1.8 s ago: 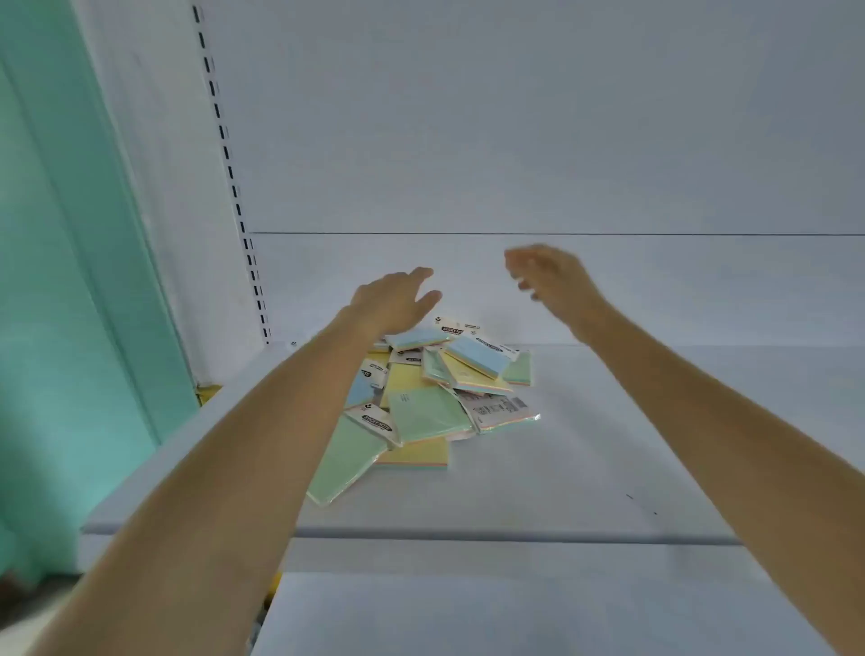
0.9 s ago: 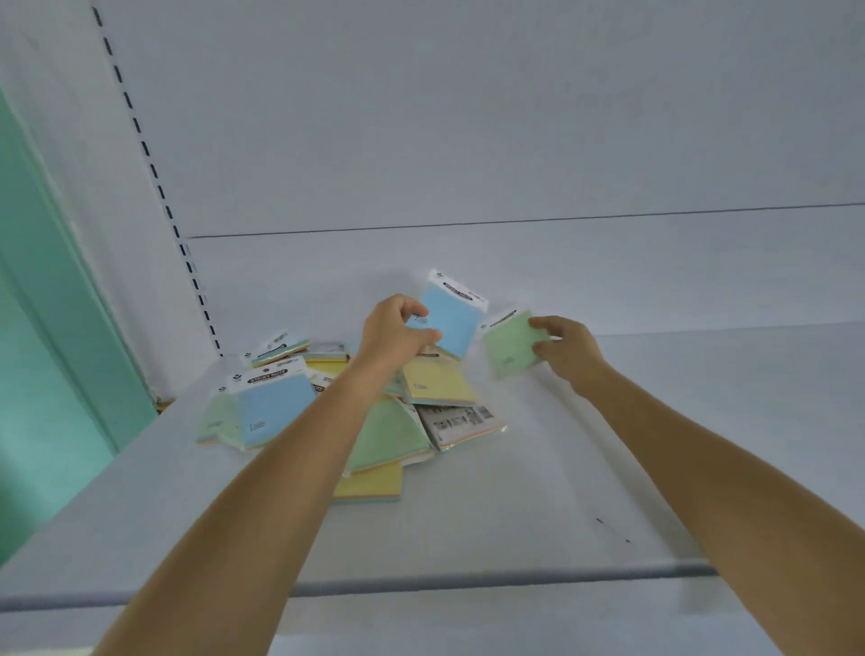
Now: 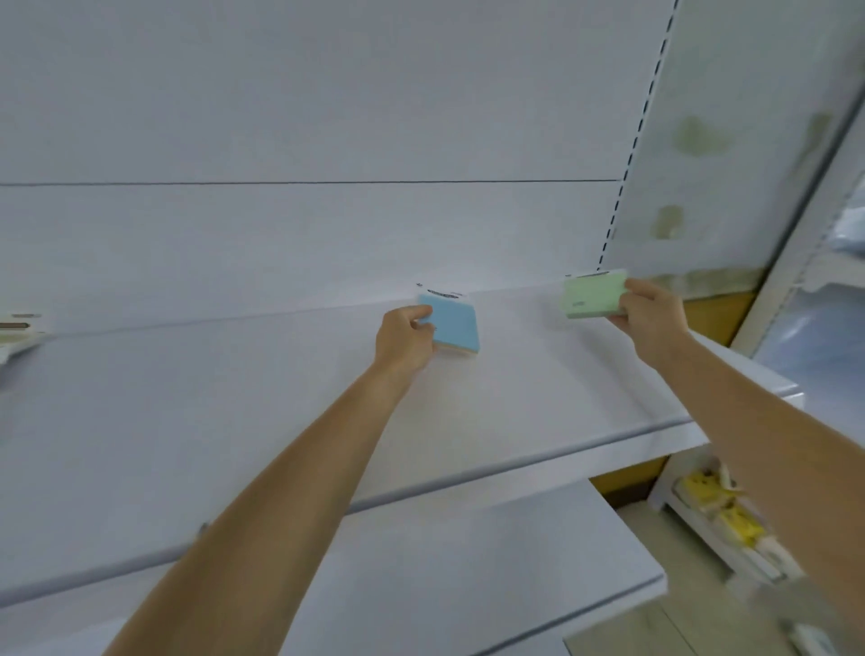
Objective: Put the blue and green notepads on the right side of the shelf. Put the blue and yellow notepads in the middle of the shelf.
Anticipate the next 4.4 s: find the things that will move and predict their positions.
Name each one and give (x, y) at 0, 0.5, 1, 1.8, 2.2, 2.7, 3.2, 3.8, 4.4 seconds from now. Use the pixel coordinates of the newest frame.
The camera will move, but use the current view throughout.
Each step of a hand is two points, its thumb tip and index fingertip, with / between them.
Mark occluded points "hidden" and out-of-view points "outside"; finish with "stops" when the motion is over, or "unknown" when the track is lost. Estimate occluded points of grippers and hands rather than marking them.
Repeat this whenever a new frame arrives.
blue notepad: (450, 321) (538, 288) (531, 303) (521, 307) stops
green notepad: (593, 295) (642, 279) (601, 291) stops
blue notepad: outside outside outside outside outside outside outside outside (34, 270)
yellow notepad: outside outside outside outside outside outside outside outside (101, 365)
left hand: (427, 326)/(425, 307) (522, 294)/(515, 282) (523, 306)/(506, 300) (519, 303)/(504, 286) (278, 283)/(258, 258) outside outside outside outside
right hand: (620, 304)/(623, 285) (672, 293)/(664, 276) (625, 294)/(615, 286) (588, 287)/(581, 272) (398, 333)/(379, 313) (8, 425)/(8, 403) outside outside (148, 377)/(113, 326)

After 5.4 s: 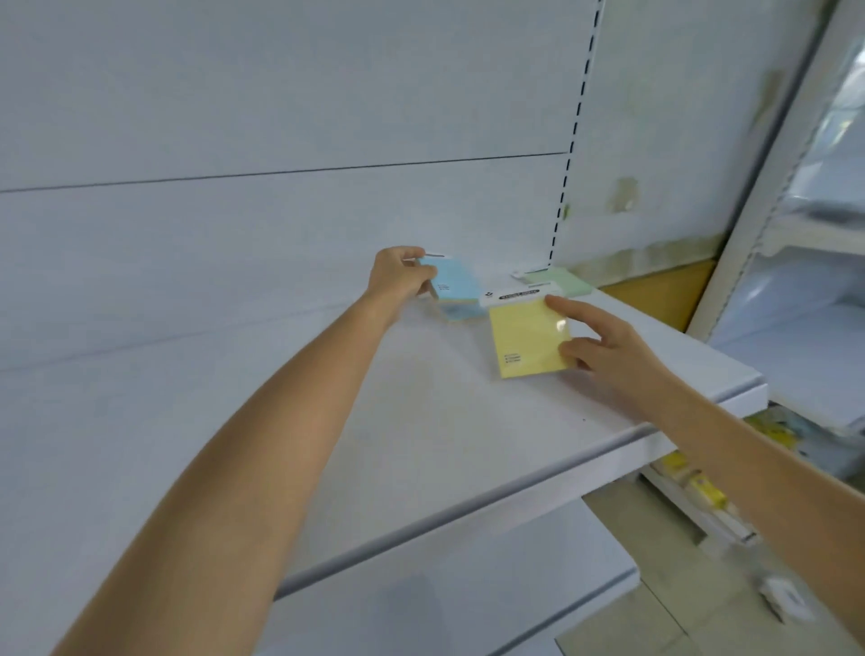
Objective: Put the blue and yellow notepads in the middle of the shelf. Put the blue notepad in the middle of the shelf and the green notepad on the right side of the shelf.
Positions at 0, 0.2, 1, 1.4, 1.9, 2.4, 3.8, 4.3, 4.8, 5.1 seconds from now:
blue notepad: (453, 277) (464, 288) (460, 299) stops
yellow notepad: (528, 334) (555, 315) (370, 312) (331, 337) stops
green notepad: outside outside outside outside outside outside outside outside outside (1, 412)
left hand: (431, 274)/(422, 258) (455, 287)/(435, 275) (274, 341)/(267, 334) (279, 343)/(268, 326) (299, 347)/(283, 323) outside outside outside outside outside
right hand: (564, 343)/(543, 298) (586, 323)/(570, 278) (403, 312)/(377, 278) (354, 333)/(351, 334) (343, 341)/(337, 310) (21, 465)/(5, 421) outside outside outside (49, 440)/(69, 366)

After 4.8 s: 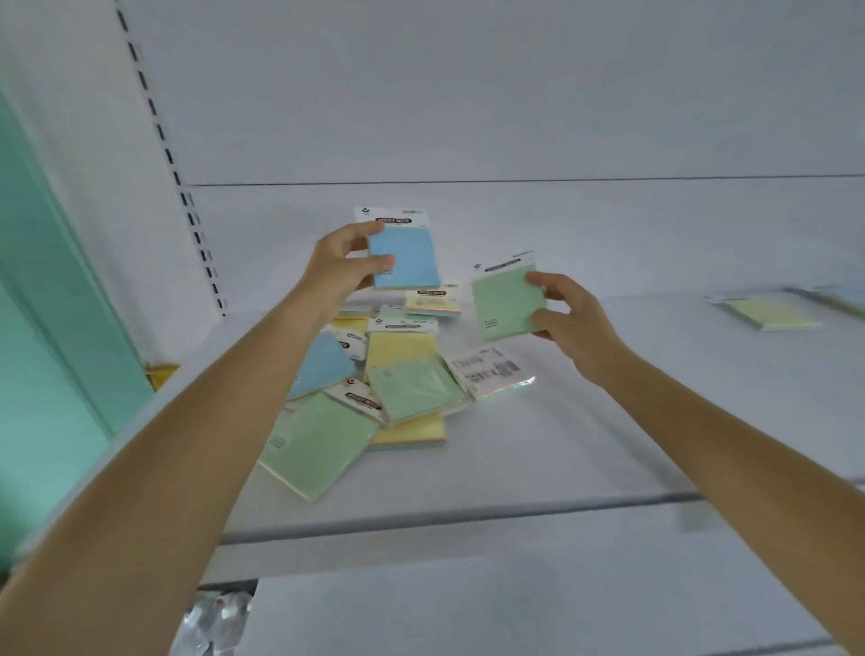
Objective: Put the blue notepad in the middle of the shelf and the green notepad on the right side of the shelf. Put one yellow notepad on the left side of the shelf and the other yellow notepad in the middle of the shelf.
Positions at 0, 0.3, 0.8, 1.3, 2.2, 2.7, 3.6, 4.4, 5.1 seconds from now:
blue notepad: (401, 252) (554, 266) (785, 290) (864, 277) (839, 294) (848, 294) stops
green notepad: (508, 298) (696, 318) outside outside outside outside stops
yellow notepad: (350, 323) (350, 323) (350, 323) (350, 323) (350, 323) (350, 323) (350, 323) (352, 324) (343, 289)
left hand: (391, 261)/(385, 229) (556, 274)/(544, 240) (808, 298)/(787, 265) outside/(859, 262) (854, 294)/(827, 282) outside (568, 349)/(527, 330) (361, 307)/(336, 286) (327, 271)/(350, 261)
right hand: (537, 317)/(525, 278) (716, 342)/(713, 297) outside outside outside outside (595, 322)/(563, 299) (434, 300)/(434, 315) (440, 321)/(431, 303)

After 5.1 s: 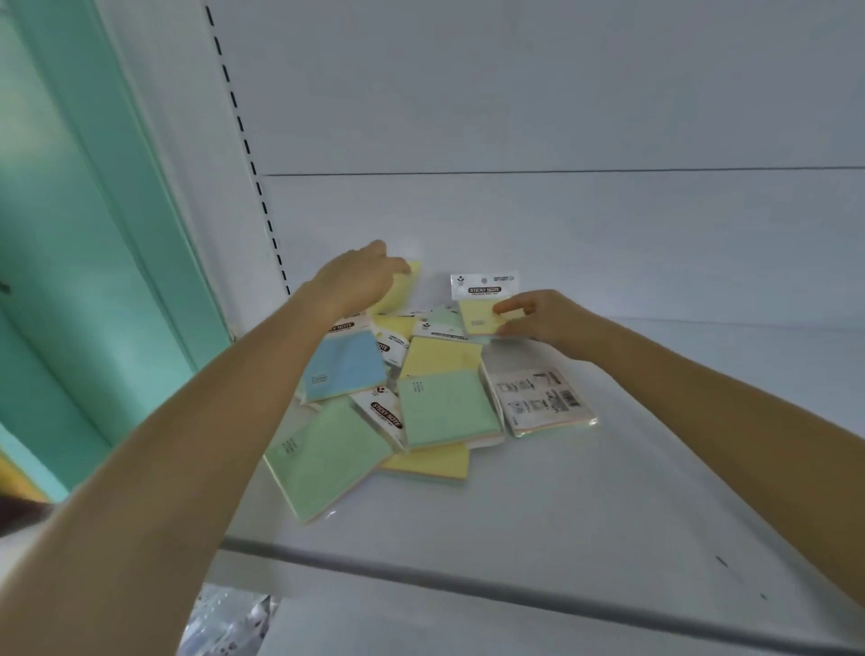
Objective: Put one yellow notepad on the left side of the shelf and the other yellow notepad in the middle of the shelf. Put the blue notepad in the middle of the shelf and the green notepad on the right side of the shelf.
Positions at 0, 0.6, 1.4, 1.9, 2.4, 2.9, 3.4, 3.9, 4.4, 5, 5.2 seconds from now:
yellow notepad: (395, 287) (496, 262) outside outside outside outside outside stops
yellow notepad: (484, 308) (622, 306) outside outside outside hidden hidden hidden hidden hidden hidden
blue notepad: (343, 363) (343, 363) (343, 363) (343, 363) (343, 363) (343, 363) (343, 363) (348, 360) (353, 358) (350, 320) (367, 291)
green notepad with barcode back: (541, 399) (541, 399) (541, 399) (541, 399) (541, 399) (541, 399) (541, 399) (541, 399) (532, 410) (583, 351) (588, 361)
left hand: (379, 267)/(408, 258) (463, 271)/(472, 233) outside outside/(854, 274) outside outside outside/(843, 299) (440, 329)/(417, 296) (368, 353)/(343, 320) (349, 315)/(338, 277) (342, 286)/(346, 253)
right hand: (495, 332)/(490, 310) (640, 339)/(637, 299) outside outside outside outside outside (570, 437)/(555, 370) (504, 439)/(503, 386) (611, 320)/(593, 309) (604, 342)/(603, 311)

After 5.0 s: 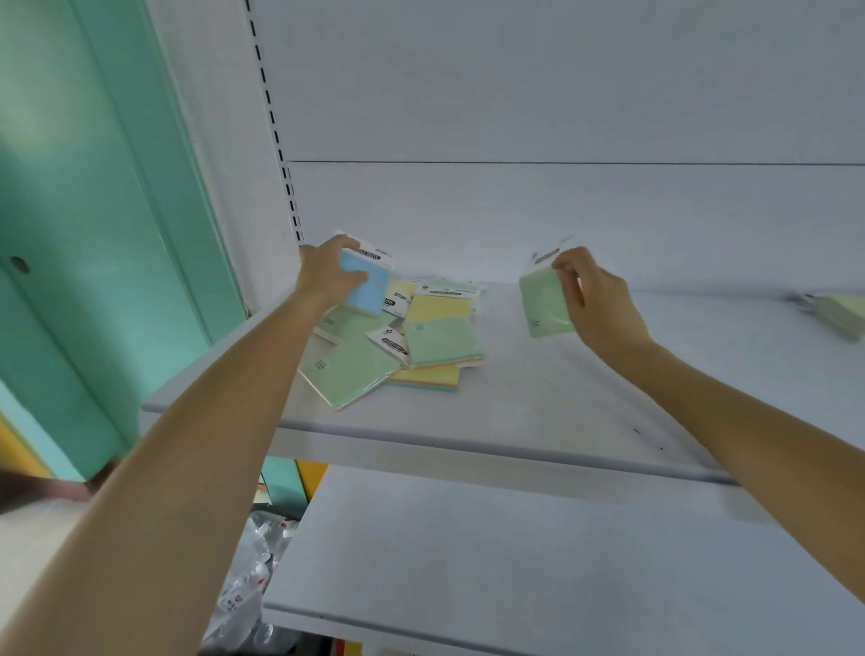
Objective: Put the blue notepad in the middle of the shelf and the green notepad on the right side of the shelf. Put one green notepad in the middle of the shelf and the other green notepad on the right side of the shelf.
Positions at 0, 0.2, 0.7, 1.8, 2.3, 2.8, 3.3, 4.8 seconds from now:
blue notepad: (364, 277) (380, 252) (596, 250) outside outside outside stops
green notepad with barcode back: (547, 296) (554, 309) (696, 329) outside outside outside outside outside
left hand: (363, 273)/(354, 244) (359, 248)/(362, 223) (556, 256)/(557, 223) outside outside outside outside (355, 314)/(340, 298)
right hand: (567, 269)/(555, 263) (565, 291)/(566, 270) (732, 346)/(723, 293) outside outside outside outside (427, 275)/(415, 258)

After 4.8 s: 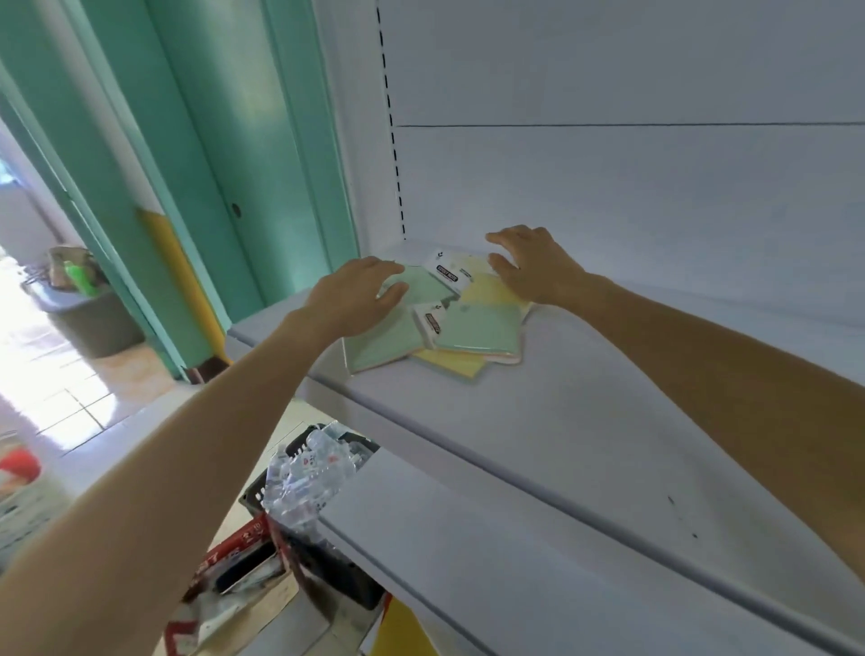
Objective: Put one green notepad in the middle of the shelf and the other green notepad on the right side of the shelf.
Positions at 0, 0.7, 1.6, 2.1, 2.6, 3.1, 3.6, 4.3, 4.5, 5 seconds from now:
green notepad: (424, 283) (435, 283) (428, 274) (424, 271) (415, 246) (689, 272) outside hidden outside hidden
green notepad: (480, 329) (507, 335) (516, 298) (526, 303) (557, 302) outside outside hidden hidden outside
left hand: (403, 285)/(400, 267) (425, 282)/(422, 264) (414, 270)/(417, 253) (399, 266)/(413, 252) (390, 249)/(403, 223) (655, 277)/(660, 238) outside unknown
right hand: (492, 255)/(490, 235) (469, 291)/(476, 278) (501, 292)/(522, 258) (521, 296)/(534, 269) (577, 292)/(570, 262) outside unknown

